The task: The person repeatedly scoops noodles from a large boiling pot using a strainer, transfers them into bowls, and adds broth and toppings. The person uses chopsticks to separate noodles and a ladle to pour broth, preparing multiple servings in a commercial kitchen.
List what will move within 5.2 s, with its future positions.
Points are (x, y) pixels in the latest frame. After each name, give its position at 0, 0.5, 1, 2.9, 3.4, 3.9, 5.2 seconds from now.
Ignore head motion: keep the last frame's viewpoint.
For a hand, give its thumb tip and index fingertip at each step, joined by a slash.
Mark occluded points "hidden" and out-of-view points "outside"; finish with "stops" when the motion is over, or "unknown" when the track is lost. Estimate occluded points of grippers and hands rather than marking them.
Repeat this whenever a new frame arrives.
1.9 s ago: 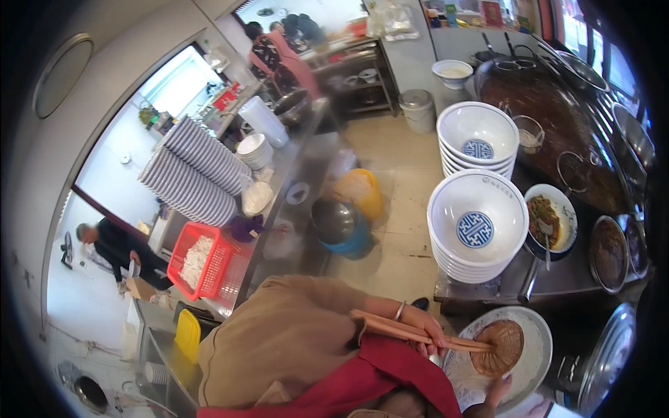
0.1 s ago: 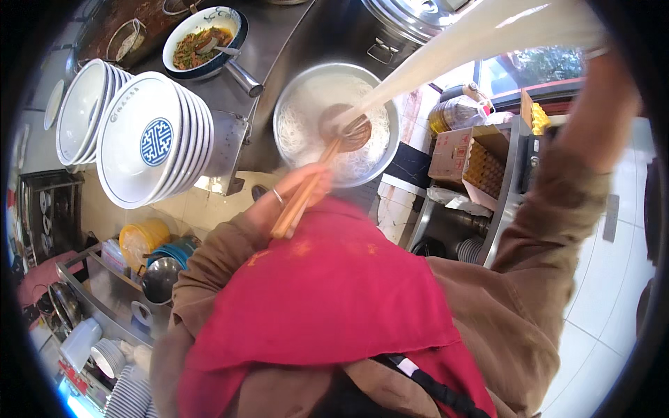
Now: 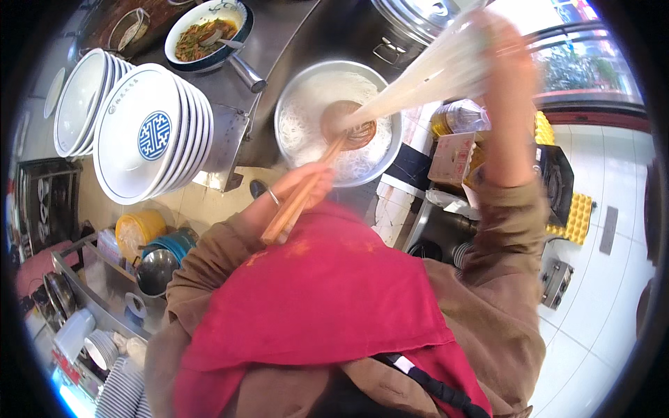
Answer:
bamboo strainer ladle: (341, 136) (322, 149) (316, 151) (311, 148) (327, 155) (337, 128) (338, 135)
pair of long wooden chopsticks: (305, 194) (269, 216) (243, 227) (266, 209) (280, 206) (289, 192) (296, 205)
portion of white rice noodles: (423, 78) (329, 136) (327, 137) (317, 133) (333, 142) (345, 113) (350, 106)
left hand: (322, 166)/(332, 173) (298, 179)/(311, 185) (265, 203)/(286, 202) (286, 180)/(299, 184) (304, 180)/(307, 185) (314, 159)/(316, 165) (316, 161)/(328, 171)
right hand: (477, 35)/(485, 21) (370, 128)/(366, 127) (373, 100)/(353, 104) unknown

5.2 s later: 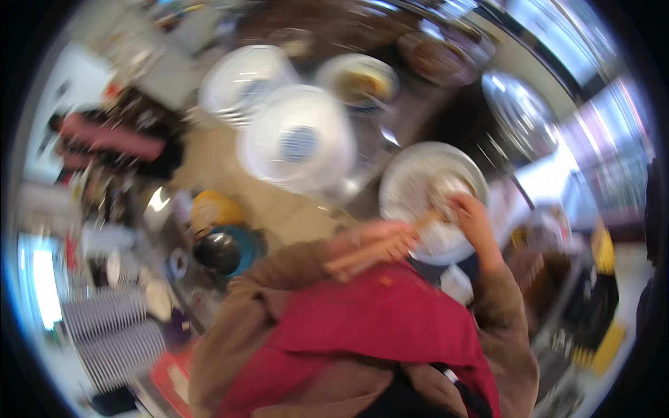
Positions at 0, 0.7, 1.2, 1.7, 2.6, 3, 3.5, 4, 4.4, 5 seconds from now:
bamboo strainer ladle: (436, 212) (446, 175) outside (323, 12) outside (469, 126) (449, 215) hidden hidden hidden
pair of long wooden chopsticks: (382, 254) (557, 237) (532, 220) (520, 233) (488, 256) (424, 243) (444, 248) hidden hidden hidden
portion of white rice noodles: (451, 193) (454, 147) outside (335, 13) (358, 43) stops
portion of cooked pale noodles: (295, 51) (295, 51) (295, 51) (295, 51) (295, 51) (295, 51) hidden hidden hidden (274, 49)
left hand: (412, 227)/(418, 238) (390, 205)/(415, 212) (271, 1)/outside (326, 24)/(325, 26) outside (375, 147)/(399, 162) (394, 245)/(391, 233) (256, 243)/(264, 236) (236, 244)/(244, 237) (214, 171)/(221, 171)
right hand: (453, 206)/(450, 197) (578, 269)/(576, 249) (545, 229)/(541, 213) (533, 240)/(528, 226) (471, 235)/(472, 228) (422, 239)/(424, 235) (463, 235)/(461, 226) (295, 40)/(296, 40) (311, 33)/(314, 30) (275, 57)/(274, 53)

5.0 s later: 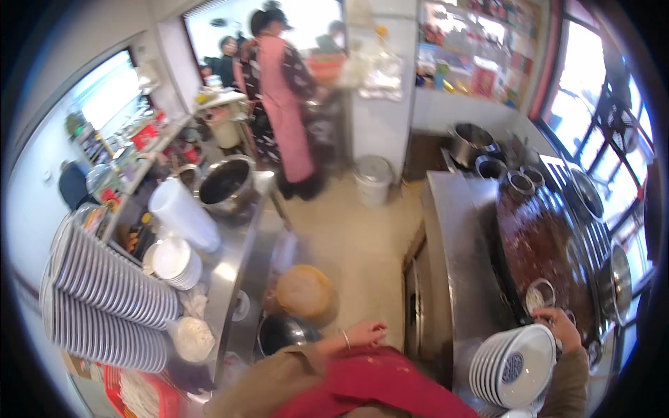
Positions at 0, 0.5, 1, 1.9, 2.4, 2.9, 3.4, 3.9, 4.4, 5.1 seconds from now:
white bowl with blue emblem: (523, 366) (523, 366) (523, 366) (518, 363) (551, 309) (465, 221) (460, 243) stops
portion of cooked pale noodles: (536, 300) (537, 286) (537, 282) (543, 286) (541, 287) (541, 289) (539, 289) (539, 287) (540, 286) (541, 281)
left hand: (385, 333)/(386, 329) (398, 285)/(401, 285) (459, 267)/(467, 267) (519, 340)/(519, 331) (549, 282)/(550, 273) (438, 198)/(440, 198) (435, 225)/(430, 225) (433, 217)/(431, 227) (427, 217)/(426, 228) (426, 219)/(424, 228)
right hand: (537, 322)/(536, 311) (562, 276)/(565, 276) (562, 277)/(564, 277) (559, 287)/(561, 285) (557, 289)/(559, 287) (554, 292)/(557, 290) (551, 295)/(554, 292) (553, 285)/(555, 285) (560, 285)/(562, 286) (566, 287)/(569, 287)

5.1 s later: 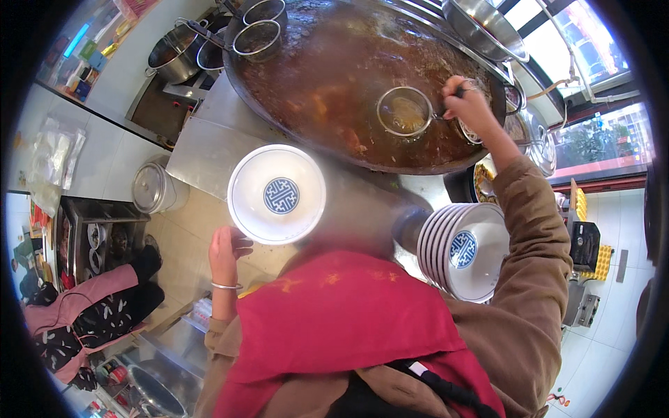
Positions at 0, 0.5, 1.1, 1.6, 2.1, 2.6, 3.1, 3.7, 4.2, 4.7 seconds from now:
wire noodle basket with black handle: (405, 112) (404, 112) (415, 110) (413, 111) (413, 113) (411, 112) (410, 113) (399, 94) (408, 90) (452, 44)
white bowl with blue emblem: (277, 194) (277, 194) (277, 194) (277, 194) (277, 194) (277, 194) (278, 195) (270, 202) (335, 173) (438, 88)
portion of cooked pale noodles: (406, 116) (403, 115) (410, 113) (408, 115) (407, 116) (406, 115) (404, 117) (394, 96) (413, 93) (471, 78)
left hand: (225, 228)/(236, 231) (229, 224)/(238, 227) (235, 225)/(237, 223) (233, 223)/(237, 219) (234, 225)/(235, 218) (234, 224)/(235, 217) (250, 222)/(251, 211) (239, 242)/(252, 216) (287, 190)/(312, 166) (399, 73)/(418, 74)
right hand: (445, 98)/(449, 95) (447, 98)/(449, 95) (463, 83)/(466, 85) (459, 86)/(461, 85) (458, 83)/(462, 83) (454, 87)/(458, 85) (444, 90)/(446, 88) (464, 87)/(475, 84) (455, 92)/(457, 90) (523, 209)/(536, 214)

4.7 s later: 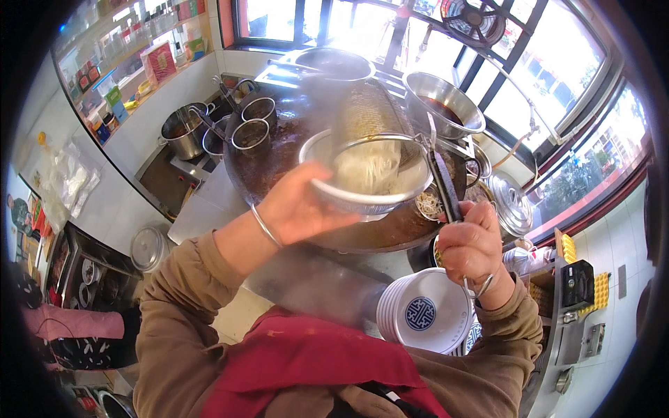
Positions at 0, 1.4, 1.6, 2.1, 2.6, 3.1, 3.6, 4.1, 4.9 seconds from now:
wire noodle basket with black handle: (374, 141) (462, 173) (445, 179) stops
wire noodle basket with brown handle: (430, 203) (430, 203) (430, 203) (430, 203) (419, 203) (399, 204) (392, 205) (389, 209) (392, 220)
white bowl with blue emblem: (366, 178) (225, 244) (221, 256) (226, 258) (228, 249) (240, 252) stops
portion of white rice noodles: (430, 204) (430, 204) (430, 204) (430, 204) (420, 205) (397, 206) (390, 208) (387, 211) (390, 222)
portion of cooked pale noodles: (368, 167) (224, 248) (217, 258) (225, 262) (228, 252) (235, 253) stops
left hand: (329, 172)/(353, 169) (191, 276)/(199, 257) (187, 289)/(197, 270) (204, 293)/(210, 277) (216, 285)/(219, 271) (233, 274)/(244, 270) (266, 265)/(279, 261) (263, 314)/(269, 307) (272, 314)/(278, 305)
right hand: (439, 258)/(447, 258) (506, 173)/(507, 169) (490, 184)/(490, 182) (468, 232)/(469, 215) (441, 196)/(443, 191) (435, 186)/(434, 183) (419, 190)/(420, 189) (414, 200)/(415, 197) (429, 232)/(436, 228)

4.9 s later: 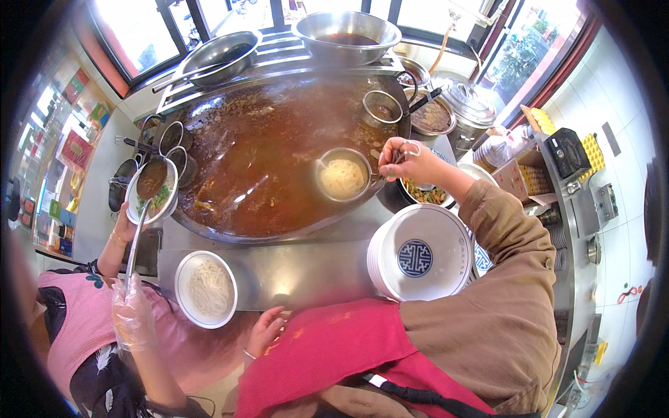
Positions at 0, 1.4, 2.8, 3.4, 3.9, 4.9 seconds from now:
wire noodle basket with brown handle: (343, 175) (352, 163) (336, 163) (335, 162) stops
portion of white rice noodles: (342, 178) (351, 167) (336, 166) stops
left hand: (280, 320)/(282, 309) (296, 316)/(295, 302) (290, 314)/(291, 302) (289, 314)/(290, 301) (288, 315)/(290, 302) (296, 312)/(298, 300)
right hand: (384, 171)/(390, 164) (381, 179)/(384, 175) (356, 142)/(355, 138) (358, 139)/(356, 136) (365, 131)/(364, 128) (361, 126)/(359, 121)

